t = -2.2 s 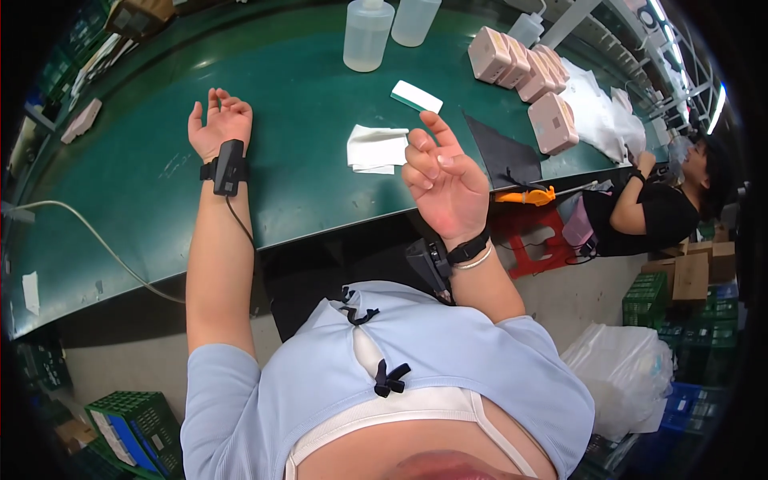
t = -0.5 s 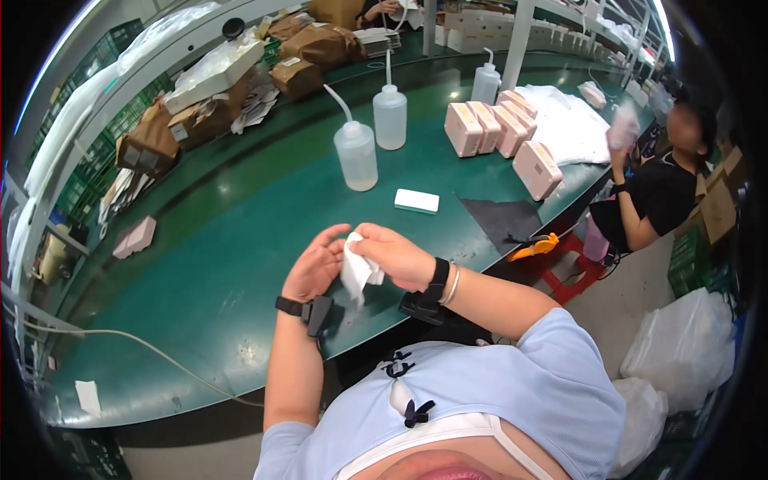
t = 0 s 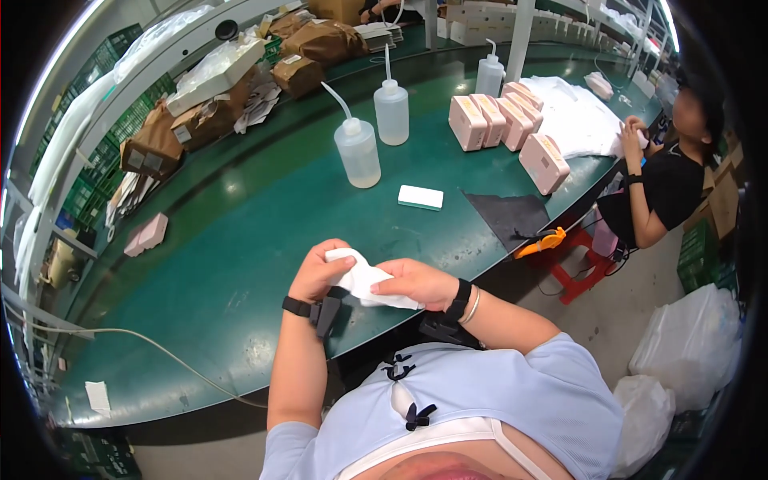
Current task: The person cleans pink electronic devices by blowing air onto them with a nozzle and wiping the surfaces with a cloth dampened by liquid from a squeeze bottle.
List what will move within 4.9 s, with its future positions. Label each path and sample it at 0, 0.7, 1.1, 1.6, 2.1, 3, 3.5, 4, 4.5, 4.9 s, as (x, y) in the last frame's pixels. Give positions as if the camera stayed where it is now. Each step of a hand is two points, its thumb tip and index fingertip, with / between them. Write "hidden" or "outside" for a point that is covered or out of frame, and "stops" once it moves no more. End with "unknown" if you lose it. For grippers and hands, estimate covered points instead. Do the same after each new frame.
white wiping cloth: (364, 280) (507, 227) (506, 209) (453, 201) (453, 207) (479, 238) (473, 248) stops
translucent squeeze bottle: (358, 152) (357, 152) (382, 208) (420, 301) (418, 307) (366, 149) stops
pink electronic device: (152, 229) (152, 229) (152, 229) (152, 229) (152, 229) (152, 229) (192, 195) (211, 181) (172, 260) (181, 274)
left hand: (349, 259)/(351, 250) (375, 154)/(327, 142) (385, 220)/(364, 188) (421, 325)/(412, 292) (424, 325)/(415, 295) (363, 176)/(335, 148) (216, 180)/(215, 170) (209, 188)/(207, 174) (172, 279)/(152, 261) (181, 276)/(153, 250)
right hand: (371, 279)/(361, 282) (505, 237)/(507, 232) (509, 202)/(504, 192) (456, 218)/(451, 189) (459, 227)/(453, 194) (481, 243)/(482, 227) (476, 252)/(479, 238) stops

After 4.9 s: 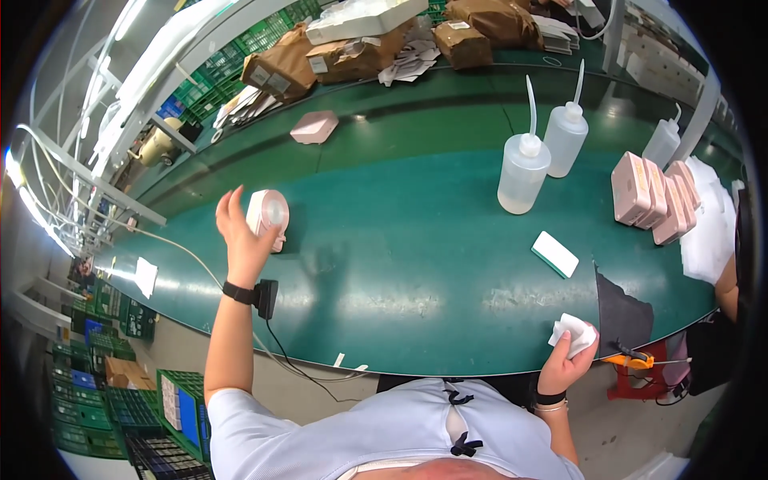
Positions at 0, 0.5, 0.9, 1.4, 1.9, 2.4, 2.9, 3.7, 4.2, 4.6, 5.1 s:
white wiping cloth: (574, 334) (560, 334) (562, 341) (561, 332) (562, 332) (539, 325) (444, 334) (387, 366) (426, 358) (472, 335) (377, 358)
pink electronic device: (314, 127) (303, 132) (331, 120) (371, 193) (400, 287) (416, 294) (413, 356) (425, 364) (391, 368) (385, 332) (391, 320)
left hand: (268, 219)/(244, 186) (348, 131)/(337, 116) (341, 131)/(343, 104) (339, 203)/(325, 161) (369, 320)/(359, 257) (406, 305)/(405, 243) (404, 366)/(404, 321) (402, 384)/(398, 345) (362, 370)/(378, 315) (357, 302)/(400, 302) (356, 303)/(401, 297)
right hand: (568, 335)/(581, 322) (565, 338)/(575, 329) (559, 343)/(566, 336) (558, 333)/(564, 325) (559, 334)/(570, 322) (542, 330)/(542, 305) (443, 406)/(443, 352) (398, 426)/(390, 372) (412, 427)/(415, 356) (464, 364)/(471, 294) (384, 416)/(381, 391)

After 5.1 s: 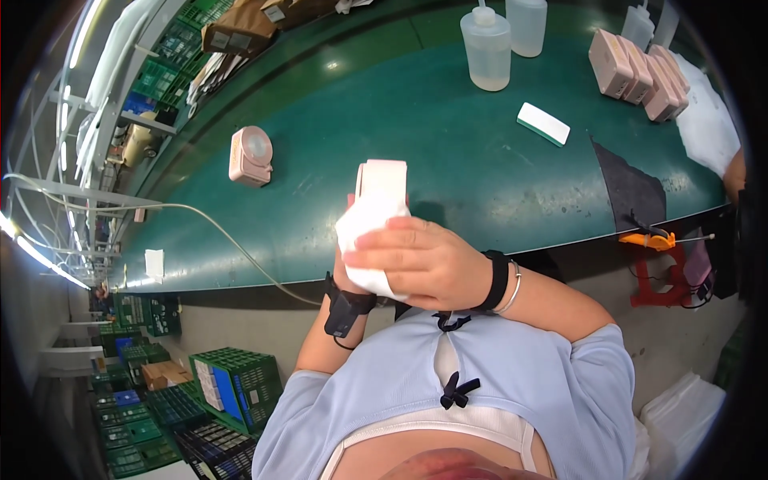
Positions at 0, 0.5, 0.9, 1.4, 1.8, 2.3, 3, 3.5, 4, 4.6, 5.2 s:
white wiping cloth: (370, 240) (456, 179) (434, 178) (443, 170) (411, 265) (436, 169) (437, 176) stops
pink electronic device: (380, 204) (342, 209) (356, 221) (412, 225) (391, 186) (340, 145) (344, 149) (336, 151) (321, 162) (324, 159) (308, 161)
left hand: (345, 199)/(389, 184) (349, 202)/(383, 186) (375, 210)/(415, 200) (369, 189)/(445, 193) (339, 163)/(418, 150) (310, 141)/(368, 121) (319, 146)/(361, 126) (326, 147)/(360, 123) (323, 153)/(340, 130) (320, 156)/(343, 132) (318, 155)/(335, 126)
right hand: (389, 307)/(382, 278) (450, 200)/(443, 174) (432, 194)/(425, 165) (438, 201)/(434, 168) (427, 286)/(406, 265) (455, 211)/(458, 180) (528, 227)/(535, 205) (532, 227)/(531, 216) (533, 230)/(531, 219) (534, 229)/(533, 218) (528, 237)/(526, 223)

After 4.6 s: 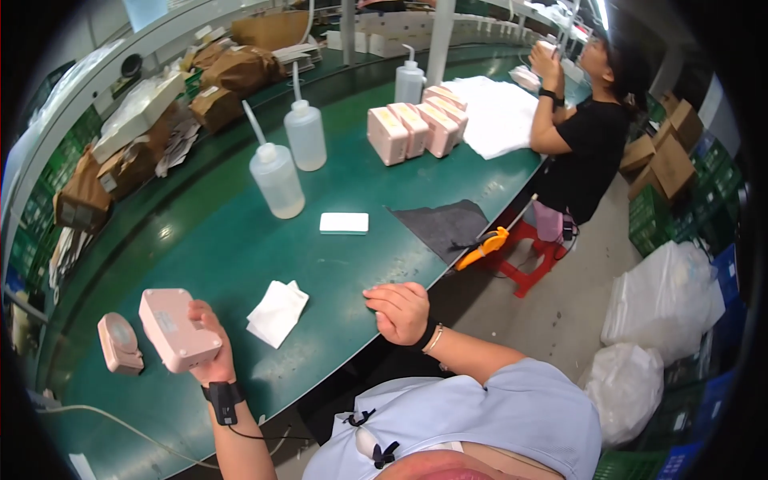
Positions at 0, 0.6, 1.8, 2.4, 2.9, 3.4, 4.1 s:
pink electronic device: (179, 329) (169, 332) outside outside outside outside (248, 466)
orange air blow gun: (485, 247) (485, 247) (385, 385) (345, 429) (318, 421) (336, 420) (492, 235)
left hand: (175, 327)/(186, 299) (173, 326)/(177, 295) outside/(210, 470) outside outside outside (238, 457)/(249, 431)
right hand: (379, 311)/(373, 303) (377, 320)/(370, 310) (396, 384)/(389, 371) (358, 422)/(353, 409) (339, 422)/(333, 404) (361, 418)/(354, 405) (486, 241)/(477, 236)

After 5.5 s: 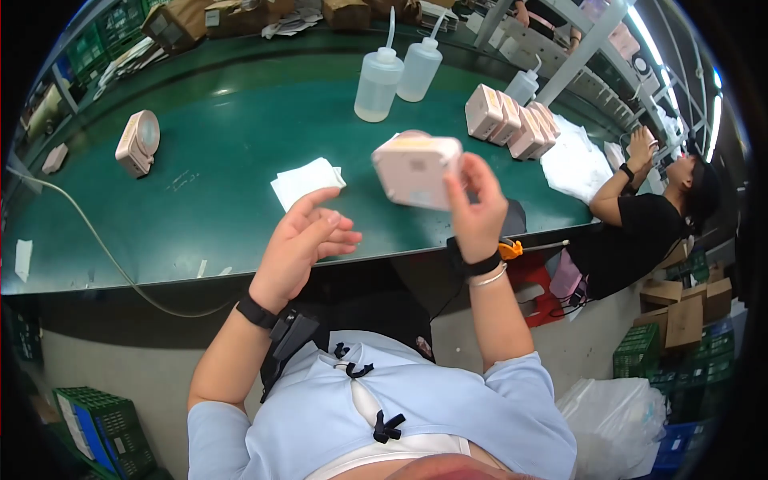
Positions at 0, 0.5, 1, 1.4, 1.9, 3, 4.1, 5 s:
white wiping cloth: (306, 182) (306, 182) (306, 182) (325, 184) (321, 223) (391, 228) (374, 212) (291, 263)
pink electronic device: (138, 143) (138, 143) (138, 143) (138, 143) (138, 143) (214, 166) (326, 244) (316, 290)
pink electronic device: (418, 170) (462, 107) stops
left hand: (329, 212)/(337, 195) (289, 258)/(297, 245) (278, 202)/(275, 184) (302, 181)/(299, 170) (303, 207)/(300, 200) (184, 188)/(186, 160) (308, 272)/(288, 216) (294, 296)/(277, 248)
right hand: (449, 178)/(462, 159) (464, 109)/(486, 110) (374, 175)/(378, 160) (367, 216)/(370, 192) (330, 255)/(314, 230) (404, 242)/(388, 219) (390, 239)/(380, 211) (328, 326)/(294, 267)

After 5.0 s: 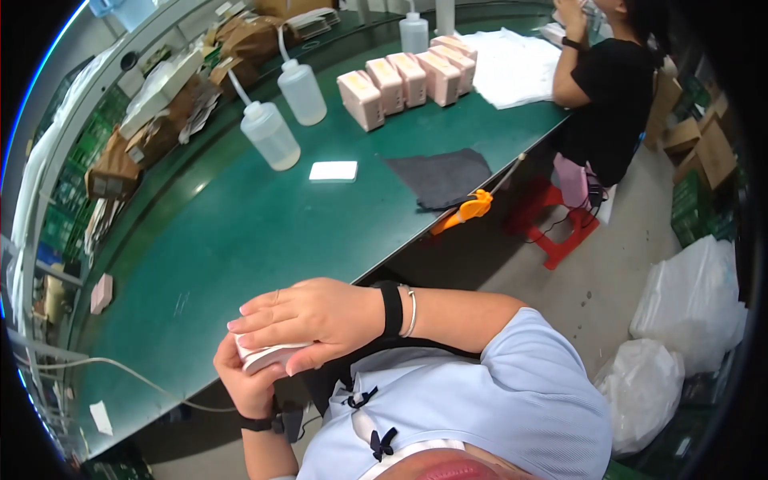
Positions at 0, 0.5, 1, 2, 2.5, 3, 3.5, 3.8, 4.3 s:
white wiping cloth: (246, 342) (299, 296) (342, 259) (389, 254) (392, 241) (383, 242) (258, 210) (213, 227) (205, 214)
pink electronic device: (274, 354) (289, 345) (238, 269) (194, 257) (193, 255) (187, 258) (215, 268) (229, 272) (208, 260)
left hand: (278, 359)/(253, 325) (287, 355)/(278, 310) (205, 262)/(238, 246) (210, 248)/(231, 238) (214, 248)/(225, 241) (204, 244)/(231, 225) (222, 242)/(252, 229) (228, 246)/(258, 236) (227, 236)/(248, 222)
right hand: (294, 379)/(252, 343) (285, 369)/(240, 328) (341, 247)/(329, 234) (387, 231)/(379, 231) (394, 218)/(386, 210) (380, 223)/(378, 206) (257, 211)/(252, 194) (221, 252)/(210, 232) (216, 246)/(203, 236)

